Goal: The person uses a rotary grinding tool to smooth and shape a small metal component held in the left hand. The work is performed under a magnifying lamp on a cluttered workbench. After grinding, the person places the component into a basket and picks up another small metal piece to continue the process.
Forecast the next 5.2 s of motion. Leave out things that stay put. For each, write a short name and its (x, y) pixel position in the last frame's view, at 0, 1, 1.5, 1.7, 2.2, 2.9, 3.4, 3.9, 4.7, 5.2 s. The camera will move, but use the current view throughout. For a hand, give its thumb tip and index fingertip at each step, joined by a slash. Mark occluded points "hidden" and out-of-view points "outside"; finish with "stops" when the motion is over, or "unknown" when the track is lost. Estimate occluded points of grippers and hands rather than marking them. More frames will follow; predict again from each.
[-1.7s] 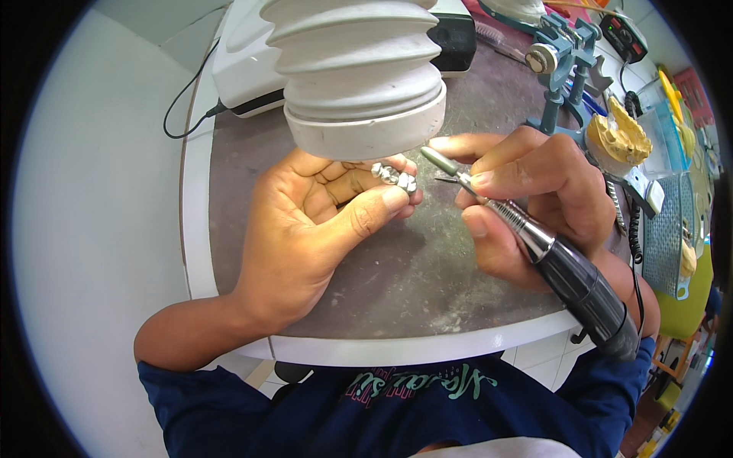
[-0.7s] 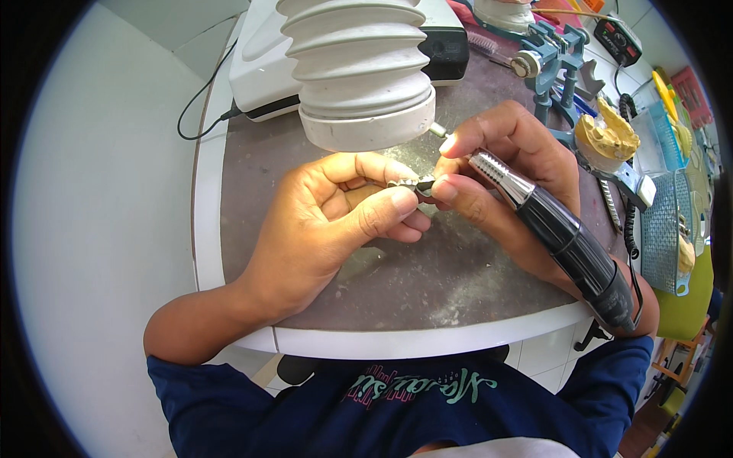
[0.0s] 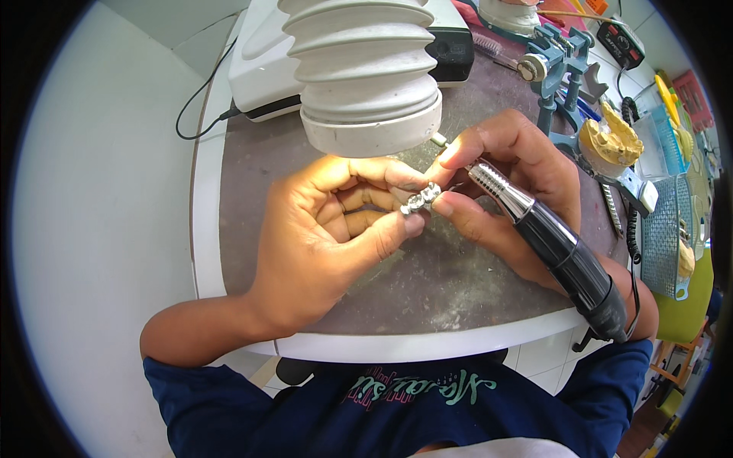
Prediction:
black and silver rotary handpiece: (552, 242) (567, 257) (548, 279) (544, 285) (545, 282) (548, 275) (634, 204) (637, 284) (579, 315) (557, 201)
short shiny metal dental bridge: (420, 199) (414, 203) (411, 205) (412, 208) (411, 206) (410, 201) (397, 206) (399, 202) stops
green polishing bit: (440, 141) (452, 180) (438, 192) (433, 200) (429, 198) (432, 197) (496, 151) (594, 390) (556, 410) (496, 201)
left hand: (408, 220)/(412, 177) (393, 181)/(415, 168) (390, 176)/(418, 170) (390, 177)/(421, 173) (392, 177)/(419, 171) (388, 174)/(416, 164) (393, 188)/(411, 172) (412, 197)/(419, 186) (384, 222)/(378, 182) (381, 208)/(388, 188)
right hand: (442, 205)/(454, 160) (476, 221)/(493, 189) (460, 239)/(472, 209) (455, 243)/(469, 214) (455, 239)/(468, 209) (456, 235)/(472, 203) (554, 156)/(545, 151) (623, 316)/(607, 299) (599, 326)/(574, 305) (534, 238)/(537, 205)

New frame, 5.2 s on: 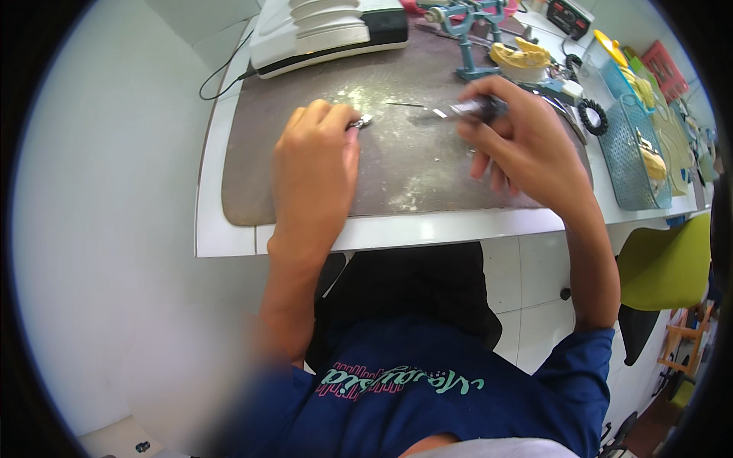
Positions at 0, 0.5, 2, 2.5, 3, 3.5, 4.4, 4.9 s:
black and silver rotary handpiece: (487, 109) (460, 120) stops
short shiny metal dental bridge: (360, 121) (398, 146) (425, 184) (427, 184) (431, 185) (419, 190) (524, 42) (522, 47)
green polishing bit: (433, 111) (375, 151) stops
left hand: (348, 130)/(353, 114) (377, 156)/(380, 138) unknown
right hand: (466, 128)/(470, 113) (424, 153)/(418, 115) (432, 190)/(434, 177) (432, 193)/(438, 175) (435, 191)/(443, 174) (427, 203)/(429, 179) (524, 46)/(522, 36) (532, 48)/(523, 37)

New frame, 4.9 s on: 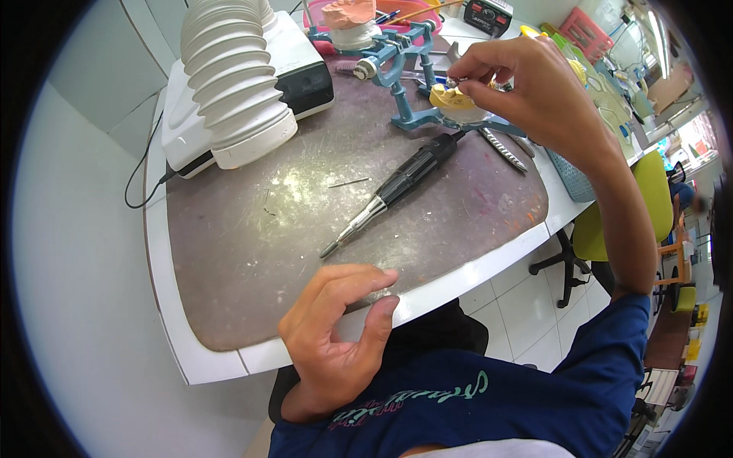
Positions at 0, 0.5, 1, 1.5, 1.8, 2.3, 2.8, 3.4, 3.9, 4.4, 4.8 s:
left hand: (394, 293)/(386, 277) (393, 293)/(386, 277) (395, 297)/(386, 279) (392, 294)/(383, 280) (396, 294)/(387, 278) (391, 294)/(382, 279) (376, 307)/(367, 281) (329, 259)/(336, 212) (318, 232)/(329, 191) (307, 241)/(332, 200) (325, 219)/(341, 192)
right hand: (470, 82)/(456, 69) (471, 91)/(461, 72) (484, 88)/(470, 72) (469, 83)/(470, 78) (482, 71)/(473, 67) (536, 70)/(507, 42) (472, 227)/(459, 209) (468, 220)/(452, 205) (466, 222)/(455, 200) (475, 210)/(457, 187) (465, 194)/(460, 179)

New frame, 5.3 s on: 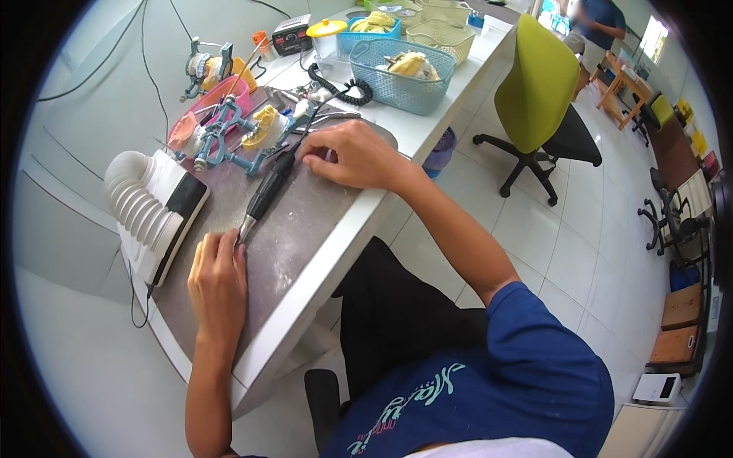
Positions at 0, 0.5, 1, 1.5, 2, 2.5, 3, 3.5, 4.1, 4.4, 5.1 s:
left hand: (238, 248)/(235, 232) (243, 254)/(235, 232) (230, 249)/(232, 228) (237, 247)/(233, 239) (228, 249)/(229, 241) (233, 254)/(231, 236) (411, 64)/(404, 45) (400, 51)/(400, 44) (394, 34)/(393, 36) (393, 33)/(392, 35) unknown
right hand: (311, 162)/(308, 157) (303, 164)/(297, 157) (268, 220)/(260, 201) (263, 219)/(252, 201) (259, 220)/(256, 204) (366, 134)/(360, 121) (435, 64)/(433, 59) (435, 71)/(432, 65) stops

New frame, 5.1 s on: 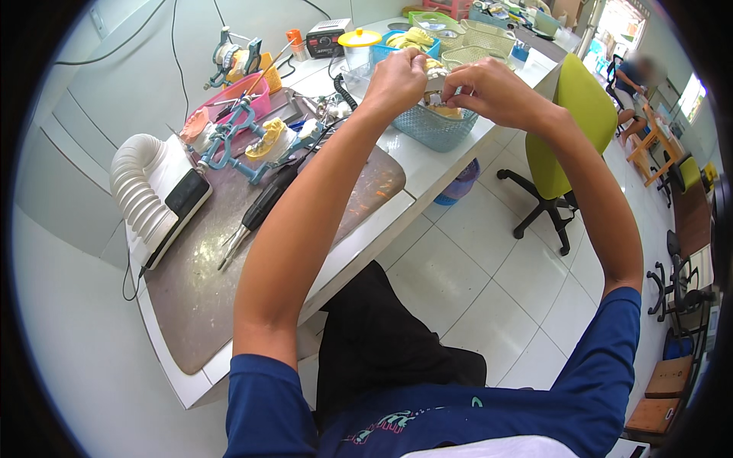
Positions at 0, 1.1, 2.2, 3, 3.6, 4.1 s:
long curved metal dental framework: hidden (464, 95) (188, 261) (184, 263) (192, 270) (198, 273)
green polishing bit: hidden (219, 265) (219, 265) (236, 262) (240, 262) (230, 254)
yellow dental cast on small metal hinge: (436, 85) (439, 93) (416, 85) stops
right hand: (456, 100)/(453, 98) (482, 107)/(469, 95) (254, 226)/(236, 217) (275, 226)/(253, 209) (274, 228)/(254, 211) (266, 236)/(252, 217)

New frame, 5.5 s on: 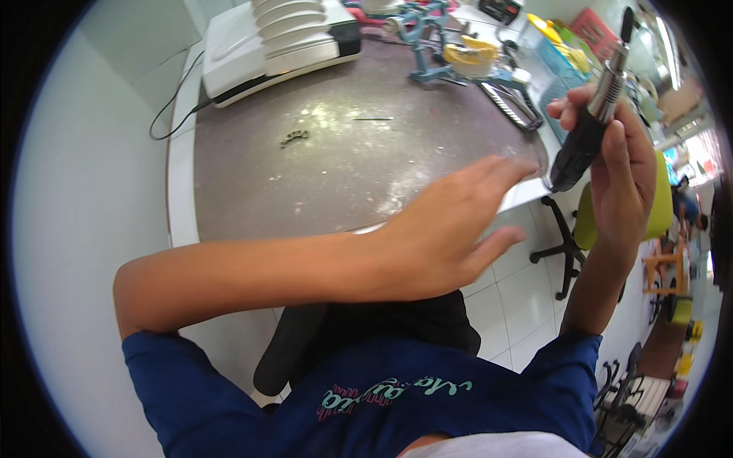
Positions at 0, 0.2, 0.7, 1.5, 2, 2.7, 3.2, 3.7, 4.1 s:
black and silver rotary handpiece: (586, 135) (598, 170) (538, 200) (544, 220) (542, 209) (538, 211) (527, 215) (530, 215) (534, 211)
green polishing bit: (626, 26) (640, 79) (524, 123) (418, 100) (418, 100) (418, 100) (418, 100) (418, 100) hidden
thin metal bur: hidden hidden hidden hidden hidden hidden (506, 124) (452, 112) hidden
left hand: (515, 224)/(531, 173) (574, 230)/(575, 191) (548, 253)/(542, 233) (554, 273)/(558, 251) (554, 266)/(555, 248) (545, 261)/(543, 244) (533, 263)/(531, 246) (535, 262)/(532, 243) (540, 257)/(537, 241)
right hand: (616, 125)/(569, 91) (620, 169)/(580, 140) (523, 120)/(515, 135) (496, 113)/(452, 85) (477, 102)/(450, 78) (492, 102)/(483, 89) (505, 95)/(502, 89) (456, 114)/(452, 105) (389, 114)/(374, 107)

